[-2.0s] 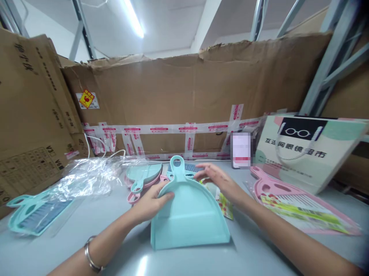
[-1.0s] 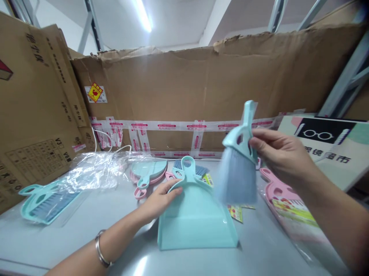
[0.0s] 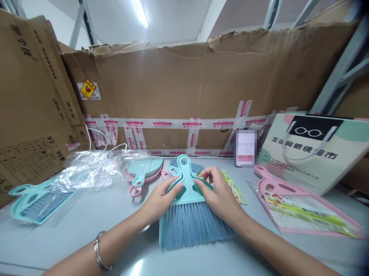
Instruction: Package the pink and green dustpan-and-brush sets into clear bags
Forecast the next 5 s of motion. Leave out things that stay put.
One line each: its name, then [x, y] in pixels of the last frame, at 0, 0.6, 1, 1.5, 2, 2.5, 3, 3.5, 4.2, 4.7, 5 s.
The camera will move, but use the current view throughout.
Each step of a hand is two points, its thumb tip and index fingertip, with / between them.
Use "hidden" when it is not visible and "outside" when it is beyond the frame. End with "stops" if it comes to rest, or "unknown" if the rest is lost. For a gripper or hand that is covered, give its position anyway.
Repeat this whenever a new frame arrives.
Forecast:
mint green dustpan: [190, 210] [197, 209] [198, 211] [183, 209] [186, 209] [187, 200] [188, 179] [186, 179] [186, 177] [186, 175] [182, 168]
mint green hand brush: [190, 202] [195, 201] [196, 203] [183, 199] [187, 198] [188, 192] [186, 172] [184, 169] [184, 169] [183, 167] [178, 160]
yellow-green paper label: hidden hidden hidden [224, 193] [223, 191] [224, 190] [238, 204] [199, 181] [195, 189] [193, 183] [187, 173]
left hand: [184, 184]/[187, 177] [190, 179]/[178, 190] [190, 180]/[181, 192] [179, 184]/[181, 185] [180, 185]/[183, 185] [176, 177]/[179, 179] [169, 163]/[178, 167] [169, 164]/[177, 165] [169, 164]/[177, 164] [182, 178]/[177, 167] [176, 171]/[171, 160]
right hand: [198, 179]/[201, 179] [191, 175]/[190, 181] [190, 175]/[192, 182] [226, 172]/[227, 172] [225, 181]/[228, 177] [225, 173]/[230, 175] [240, 179]/[233, 179] [204, 175]/[209, 175] [203, 181]/[208, 181] [203, 172]/[212, 172] [204, 175]/[206, 172]

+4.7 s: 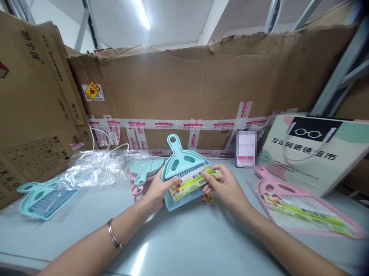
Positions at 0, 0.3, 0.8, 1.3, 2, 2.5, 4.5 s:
mint green dustpan: [186, 174] [183, 167] [195, 173] [190, 182] [185, 194] [186, 193] [190, 162]
mint green hand brush: [184, 166] [179, 159] [190, 165] [184, 173] [178, 185] [180, 183] [187, 156]
yellow-green paper label: [193, 182] [188, 172] [198, 178] [194, 183] [189, 193] [191, 191] [190, 161]
clear plastic bag: [101, 168] [101, 168] [101, 168] [106, 167] [136, 160] [171, 166] [187, 158]
left hand: [183, 177]/[178, 166] [177, 170]/[172, 160] [145, 154]/[141, 152] [133, 168]/[128, 165] [148, 157]/[149, 161] [174, 171]/[175, 175] [180, 171]/[179, 168]
right hand: [203, 171]/[213, 172] [204, 175]/[206, 171] [200, 180]/[199, 177] [197, 186]/[196, 183] [192, 192]/[190, 189] [194, 189]/[193, 187] [211, 171]/[220, 176]

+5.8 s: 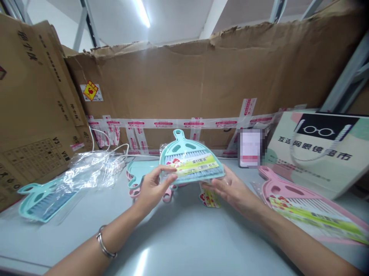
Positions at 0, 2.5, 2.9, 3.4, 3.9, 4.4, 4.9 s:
mint green dustpan: [189, 161] [295, 200] [310, 199] stops
mint green hand brush: [186, 154] [284, 190] [300, 191] stops
yellow-green paper label: [192, 164] [298, 206] [322, 208] stops
clear plastic bag: [188, 159] [297, 206] [319, 207] stops
mint green dustpan: [142, 170] [141, 171] [142, 170] [190, 166] [208, 173] [179, 197] [187, 237]
mint green hand brush: hidden [182, 171] [182, 171] [182, 171] [182, 171] [195, 169] [213, 165]
left hand: [175, 176]/[176, 173] [166, 174]/[170, 168] [154, 175]/[157, 178] [169, 181]/[176, 185] [171, 172]/[174, 158] [169, 167]/[174, 160] [184, 195]/[188, 184]
right hand: [210, 184]/[207, 160] [286, 184]/[283, 172] [258, 158]/[257, 146] [246, 165]/[239, 156] [226, 165]/[222, 161] [191, 179]/[190, 173] [193, 169]/[193, 163]

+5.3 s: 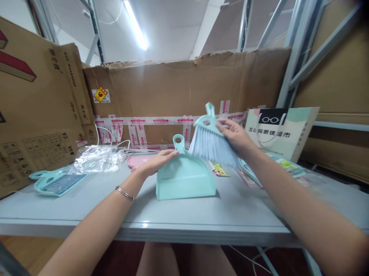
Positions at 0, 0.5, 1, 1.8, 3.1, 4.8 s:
mint green dustpan: [184, 176] [186, 178] [189, 175] [190, 174] [183, 170] [178, 163]
mint green hand brush: [211, 136] [189, 172] [188, 168] [189, 167] [183, 162] [176, 159]
left hand: [179, 153]/[181, 153] [188, 159]/[191, 160] [184, 153]/[179, 163] [184, 153]/[181, 162] [185, 142]/[187, 141] [176, 142]/[172, 150]
right hand: [214, 125]/[211, 124] [196, 160]/[199, 161] [186, 153]/[185, 155] [189, 151]/[191, 154] [181, 156]/[189, 158] [211, 147]/[211, 149]

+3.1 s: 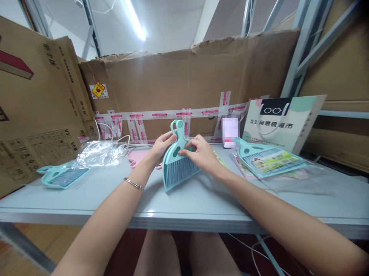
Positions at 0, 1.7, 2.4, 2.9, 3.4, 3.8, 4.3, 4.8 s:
mint green dustpan: [179, 163] [174, 156] [175, 158] [180, 161] [179, 156] [181, 156] [178, 138] [182, 143]
mint green hand brush: [180, 156] [173, 153] [174, 154] [179, 155] [179, 151] [181, 150] [175, 132] [178, 137]
yellow-green paper label: hidden [204, 156] [205, 147] [194, 150] [181, 163] [182, 161] [183, 139] [186, 144]
left hand: [180, 135]/[183, 134] [173, 135]/[168, 144] [173, 137]/[172, 143] [174, 145]/[174, 145] [175, 139]/[179, 149] [182, 156]/[182, 149] [174, 142]/[172, 133] [130, 133]/[123, 131]
right hand: [177, 150]/[185, 151] [209, 140]/[209, 141] [204, 144]/[209, 144] [191, 142]/[193, 137] [180, 156]/[182, 154] [181, 153]/[183, 150] [195, 137]/[193, 139] [189, 146]/[188, 140]

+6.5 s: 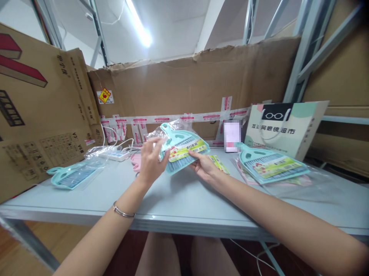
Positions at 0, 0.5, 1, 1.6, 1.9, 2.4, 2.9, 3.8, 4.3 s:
mint green dustpan: [183, 150] [182, 150] [180, 155] [178, 153] [178, 151] [183, 144] [175, 145] [178, 145] [196, 135]
mint green hand brush: [179, 143] [179, 144] [178, 149] [175, 147] [175, 147] [181, 141] [174, 141] [177, 140] [194, 131]
yellow-green paper label: [187, 150] [185, 151] [181, 157] [179, 151] [179, 151] [184, 147] [176, 149] [178, 156] [199, 144]
clear plastic bag: [175, 138] [176, 144] [175, 152] [175, 154] [175, 154] [180, 148] [172, 149] [175, 147] [192, 138]
left hand: [170, 151]/[166, 141] [178, 156]/[174, 149] [169, 157]/[168, 154] [169, 155]/[170, 153] [170, 157]/[168, 155] [161, 151]/[156, 140] [166, 150]/[164, 152] [164, 161]/[159, 150] [165, 150]/[162, 148]
right hand: [189, 152]/[188, 147] [187, 152]/[187, 149] [192, 153]/[191, 153] [191, 158]/[189, 154] [189, 156]/[188, 154] [196, 154]/[196, 149] [190, 153]/[186, 149] [193, 158]/[193, 153] [213, 136]/[213, 138]

